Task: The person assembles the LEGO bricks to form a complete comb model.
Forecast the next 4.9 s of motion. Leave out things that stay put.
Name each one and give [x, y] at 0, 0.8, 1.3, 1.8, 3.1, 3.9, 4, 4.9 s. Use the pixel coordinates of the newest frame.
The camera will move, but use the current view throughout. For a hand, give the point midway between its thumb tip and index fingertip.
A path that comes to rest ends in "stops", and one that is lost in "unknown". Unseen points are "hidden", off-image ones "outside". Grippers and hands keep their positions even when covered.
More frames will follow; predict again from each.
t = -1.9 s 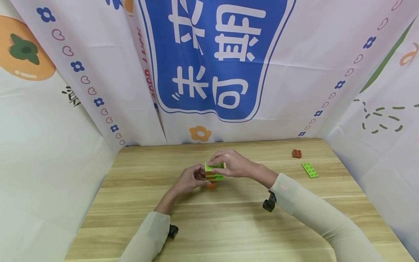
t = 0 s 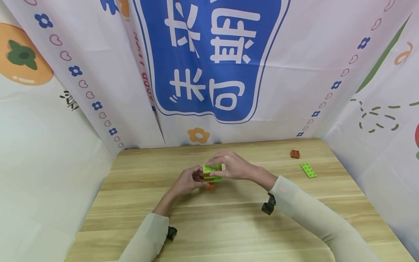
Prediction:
right hand: [203, 170] [222, 161] [236, 159] [251, 157] [280, 154] [285, 156] stops

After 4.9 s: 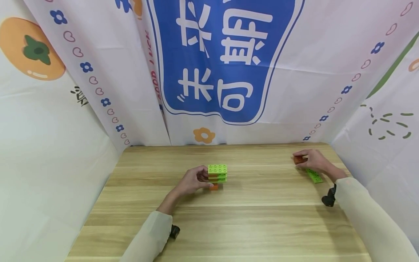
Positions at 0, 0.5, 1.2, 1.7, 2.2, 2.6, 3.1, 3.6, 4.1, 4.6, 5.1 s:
orange square LEGO brick: [299, 159] [298, 161] [294, 161] [288, 161] [280, 160] [273, 159] [264, 160] [255, 161] [245, 162] [236, 162] [227, 163]
right hand: [288, 161] [288, 162] [286, 162] [279, 161] [272, 160] [264, 160] [255, 162] [245, 163] [235, 164] [226, 164] [218, 164]

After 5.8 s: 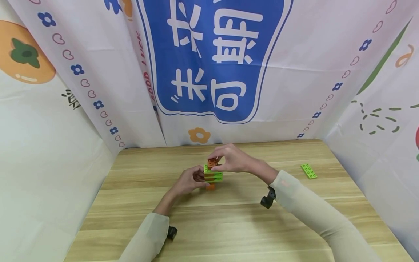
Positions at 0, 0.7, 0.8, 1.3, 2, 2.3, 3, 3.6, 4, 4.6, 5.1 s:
right hand: [204, 166] [199, 167] [199, 168] [201, 166] [200, 166] [200, 166] [201, 166] [217, 161] [227, 163] [245, 165] [257, 166]

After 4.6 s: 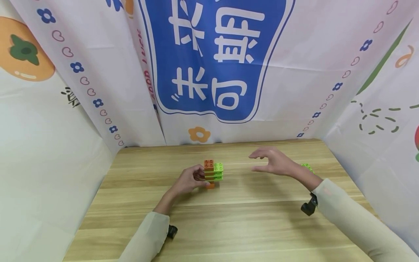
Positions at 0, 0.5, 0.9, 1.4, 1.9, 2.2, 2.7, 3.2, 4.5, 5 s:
right hand: [245, 164] [257, 165] [265, 166] [276, 167] [285, 168] [290, 169] [295, 169] stops

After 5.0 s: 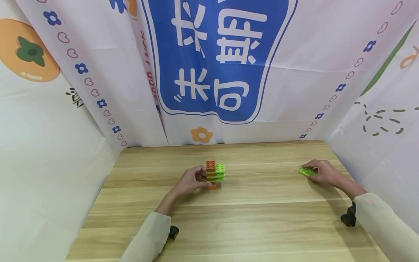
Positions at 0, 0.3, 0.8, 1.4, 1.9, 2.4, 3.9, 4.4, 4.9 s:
lime green LEGO plate: [307, 172] [305, 172] [299, 171] [288, 169] [278, 167] [272, 167] [248, 163] [239, 162] [231, 161]
right hand: [298, 172] [296, 172] [289, 171] [278, 169] [269, 168] [263, 168] [241, 165] [232, 164] [223, 163]

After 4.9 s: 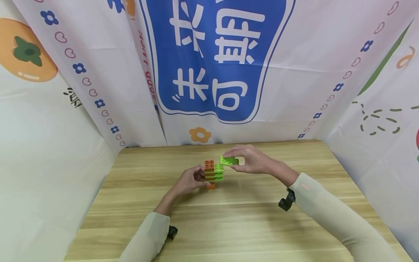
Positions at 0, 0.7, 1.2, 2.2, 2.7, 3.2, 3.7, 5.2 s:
orange square LEGO brick: [209, 165] [209, 165] [209, 165] [209, 165] [209, 165] [209, 165] [209, 165] [210, 152]
lime green LEGO plate: [229, 161] [220, 161] [215, 162] [214, 162] [213, 163] [214, 162] [214, 162] [214, 148]
left hand: [204, 179] [204, 179] [203, 179] [204, 179] [203, 179] [203, 179] [203, 179] [202, 166]
right hand: [222, 162] [212, 162] [207, 164] [203, 164] [202, 164] [203, 164] [203, 164] [211, 154]

